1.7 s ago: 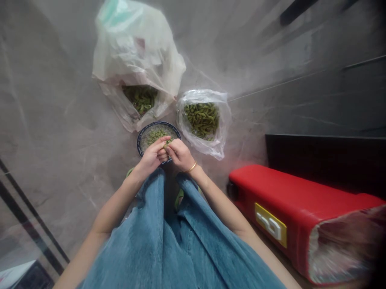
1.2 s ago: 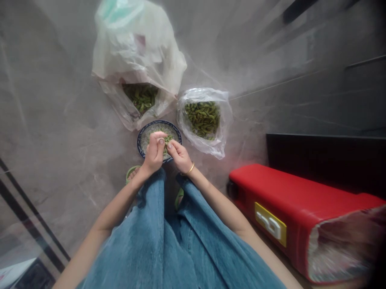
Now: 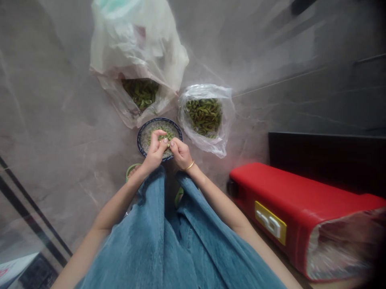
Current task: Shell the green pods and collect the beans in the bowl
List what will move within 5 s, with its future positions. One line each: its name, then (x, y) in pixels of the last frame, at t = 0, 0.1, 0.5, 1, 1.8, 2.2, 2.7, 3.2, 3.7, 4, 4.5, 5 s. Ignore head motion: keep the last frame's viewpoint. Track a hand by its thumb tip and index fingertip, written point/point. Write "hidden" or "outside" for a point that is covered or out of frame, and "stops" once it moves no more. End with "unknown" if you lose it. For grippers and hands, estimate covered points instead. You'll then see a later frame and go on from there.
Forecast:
green bean pod: (168, 142) (168, 141) (170, 140) (170, 146) (153, 140) hidden hidden hidden hidden hidden hidden hidden
green bean pod: hidden hidden hidden hidden hidden hidden hidden hidden hidden (202, 112) (178, 137) (171, 145)
left hand: (168, 139)/(165, 135) (168, 139)/(166, 135) (168, 145)/(167, 136) (169, 149)/(169, 138) (153, 139)/(153, 131) (145, 108)/(142, 94) (162, 130)/(168, 122) (164, 132)/(170, 124) (166, 133)/(173, 129) (167, 134)/(173, 129) (174, 138)/(179, 129) (169, 148)/(173, 135)
right hand: (171, 142)/(171, 152) (169, 142)/(171, 151) (170, 137)/(171, 148) (166, 137)/(169, 146) (171, 136)/(163, 140) (172, 137)/(166, 129) (194, 106)/(198, 102) (199, 108)/(200, 106) (192, 113)/(194, 109) (199, 114)/(199, 106) (177, 133)/(176, 133) (171, 135)/(175, 152)

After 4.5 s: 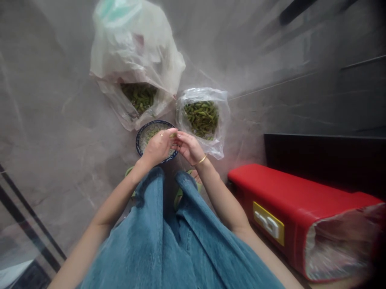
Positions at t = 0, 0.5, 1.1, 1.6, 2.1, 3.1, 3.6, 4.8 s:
green bean pod: (176, 139) (168, 147) (163, 145) (165, 148) (164, 147) (162, 144) (160, 144) hidden
left hand: (172, 140)/(177, 131) (167, 149)/(171, 137) (160, 141)/(160, 134) (162, 147)/(165, 139) (168, 154)/(175, 149) (162, 147)/(165, 137) (159, 143)/(160, 132) (154, 123)/(155, 111)
right hand: (175, 135)/(174, 135) (169, 137)/(173, 153) (164, 147)/(164, 151) (164, 140)/(166, 150) (161, 147)/(162, 151) (162, 138)/(165, 147) (160, 142)/(166, 152) (191, 116)/(192, 114)

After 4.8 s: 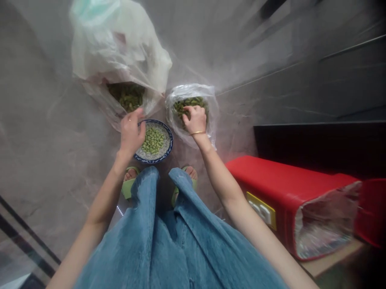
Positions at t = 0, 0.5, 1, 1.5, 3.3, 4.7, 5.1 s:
green bean pod: hidden (183, 116) (166, 139) (161, 145) hidden hidden hidden
green bean pod: hidden hidden hidden hidden (183, 113) (163, 133) (161, 137)
left hand: (144, 123)/(144, 111) (154, 130)/(157, 119) (162, 141)/(168, 130) (161, 147)/(167, 135) (133, 106)/(125, 88) (160, 137)/(163, 124) (161, 141)/(165, 127)
right hand: (181, 114)/(183, 111) (184, 116)/(184, 123) (166, 130)/(171, 144) (159, 142)/(164, 148) (184, 117)/(181, 112) (165, 128)/(169, 139) (161, 134)/(166, 145)

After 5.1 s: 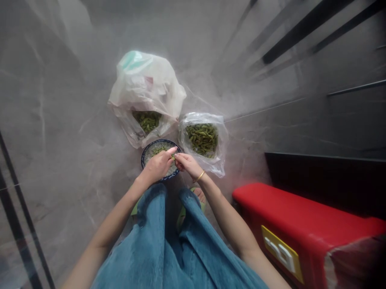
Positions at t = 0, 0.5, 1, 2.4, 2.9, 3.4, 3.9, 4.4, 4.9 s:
green bean pod: (173, 157) (173, 157) (169, 159) (170, 162) (170, 163) (168, 164) (167, 162) (155, 147) hidden
left hand: (173, 160)/(177, 148) (172, 159)/(175, 152) (168, 158)/(167, 153) (166, 166)/(170, 161) (166, 167)/(170, 161) (165, 166)/(167, 163) (164, 162)/(165, 157) (157, 147)/(155, 139) (152, 137)/(153, 127)
right hand: (174, 154)/(177, 164) (176, 154)/(177, 164) (172, 158)/(172, 167) (170, 162)/(170, 170) (170, 164)/(170, 170) (169, 167)/(170, 171) unknown

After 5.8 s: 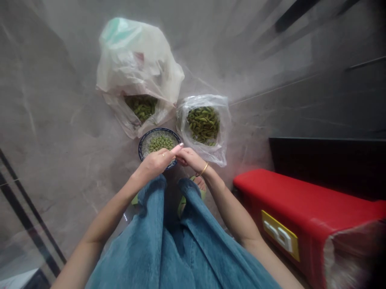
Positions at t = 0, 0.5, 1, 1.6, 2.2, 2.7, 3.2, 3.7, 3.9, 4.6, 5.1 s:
green bean pod: (177, 154) (173, 150) (174, 144) (171, 147) (167, 146) hidden hidden hidden hidden hidden hidden
green bean pod: hidden hidden hidden hidden hidden hidden hidden hidden hidden (176, 152) (169, 156)
left hand: (172, 158)/(181, 145) (171, 159)/(179, 147) (154, 121)/(149, 109) (168, 149)/(166, 135) (166, 147)/(160, 137) (145, 119)/(143, 110) (147, 124)/(145, 118) (162, 137)/(168, 129) (163, 140)/(169, 132) (172, 157)/(177, 146) (168, 160)/(171, 149)
right hand: (172, 150)/(180, 160) (171, 141)/(172, 152) (176, 137)/(179, 154) (173, 142)/(176, 154) (167, 148)/(164, 153) (179, 138)/(177, 138) (201, 120)/(201, 118) (206, 122)/(203, 118) (202, 125)/(201, 122) (174, 141)/(176, 155) (170, 150)/(173, 163)

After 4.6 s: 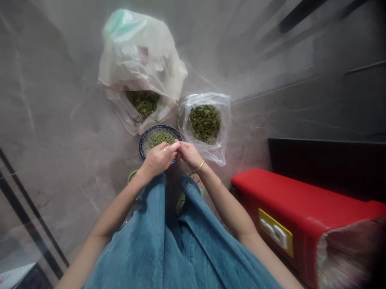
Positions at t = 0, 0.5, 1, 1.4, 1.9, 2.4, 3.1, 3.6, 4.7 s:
green bean pod: (177, 149) (170, 153) (172, 150) (174, 154) (168, 150) (164, 149) (162, 147) hidden hidden
left hand: (174, 154)/(179, 143) (169, 157)/(172, 146) (170, 150)/(172, 145) (174, 158)/(175, 149) (166, 151)/(168, 149) (157, 145)/(158, 141) (159, 146)/(160, 142) (140, 108)/(134, 96) (168, 149)/(171, 137)
right hand: (176, 138)/(177, 152) (172, 147)/(174, 160) (177, 150)/(173, 160) (172, 146)/(175, 156) (171, 151)/(170, 160) (168, 147)/(166, 157) (163, 148)/(161, 150) (175, 141)/(171, 137) (172, 143)/(172, 148)

